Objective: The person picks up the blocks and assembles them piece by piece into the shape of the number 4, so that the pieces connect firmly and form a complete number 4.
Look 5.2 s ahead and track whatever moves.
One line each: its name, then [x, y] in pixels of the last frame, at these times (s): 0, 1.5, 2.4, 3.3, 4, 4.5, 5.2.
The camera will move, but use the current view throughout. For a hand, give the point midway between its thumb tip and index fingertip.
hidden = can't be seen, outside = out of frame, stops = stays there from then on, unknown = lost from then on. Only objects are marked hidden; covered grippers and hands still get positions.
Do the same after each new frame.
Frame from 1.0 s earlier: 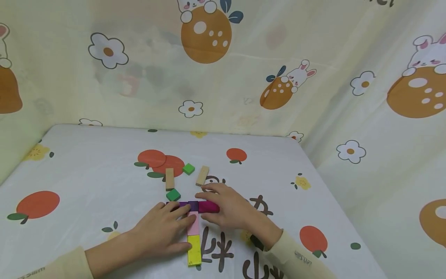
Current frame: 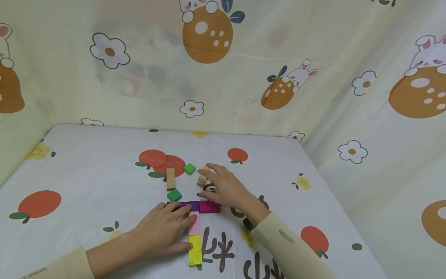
natural wooden rectangular block: [203, 177] [201, 179] [197, 187] [194, 190] stops
right hand: [207, 181] [206, 179] [201, 186] [198, 191] [198, 191] [198, 191] [201, 194]

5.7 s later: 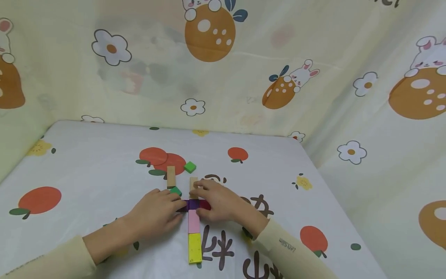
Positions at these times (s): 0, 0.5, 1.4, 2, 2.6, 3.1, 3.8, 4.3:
left hand: [192, 209] [182, 195] [187, 193] [187, 194] [185, 192] [191, 195] [189, 193] [183, 192]
right hand: [202, 201] [195, 213] [195, 221] unknown

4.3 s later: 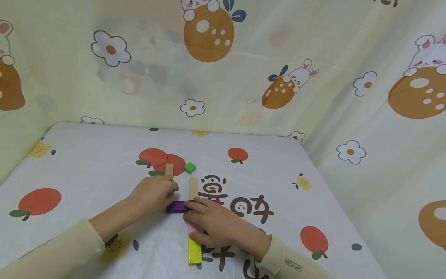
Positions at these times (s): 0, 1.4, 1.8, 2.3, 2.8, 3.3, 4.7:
dark green square block: [173, 194] [164, 204] [164, 204] [162, 203] [160, 200] stops
left hand: [183, 192] [175, 204] [175, 205] [176, 202] [178, 215] [179, 224] [179, 219]

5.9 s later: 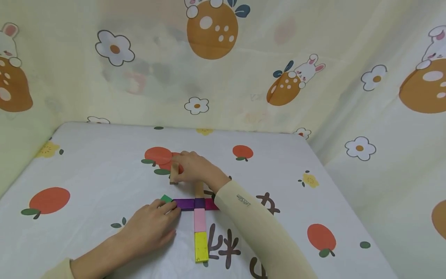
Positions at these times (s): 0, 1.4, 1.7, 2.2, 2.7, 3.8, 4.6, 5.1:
natural wooden rectangular block: [174, 172] [175, 172] [177, 174] [178, 180] [175, 185] stops
right hand: [182, 170] [181, 168] [182, 171] [183, 178] [182, 180] [184, 184] [184, 183] [187, 178]

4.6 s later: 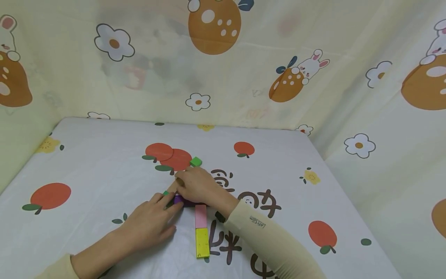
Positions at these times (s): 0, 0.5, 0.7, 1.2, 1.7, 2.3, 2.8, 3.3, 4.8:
light green square block: [196, 162] [196, 162] [195, 163] [195, 164] [195, 162] [194, 162] [193, 161] [191, 162] [187, 173]
right hand: [186, 180] [188, 175] [193, 170] [201, 165] [202, 159] [201, 159] [201, 161] [198, 162] [193, 174]

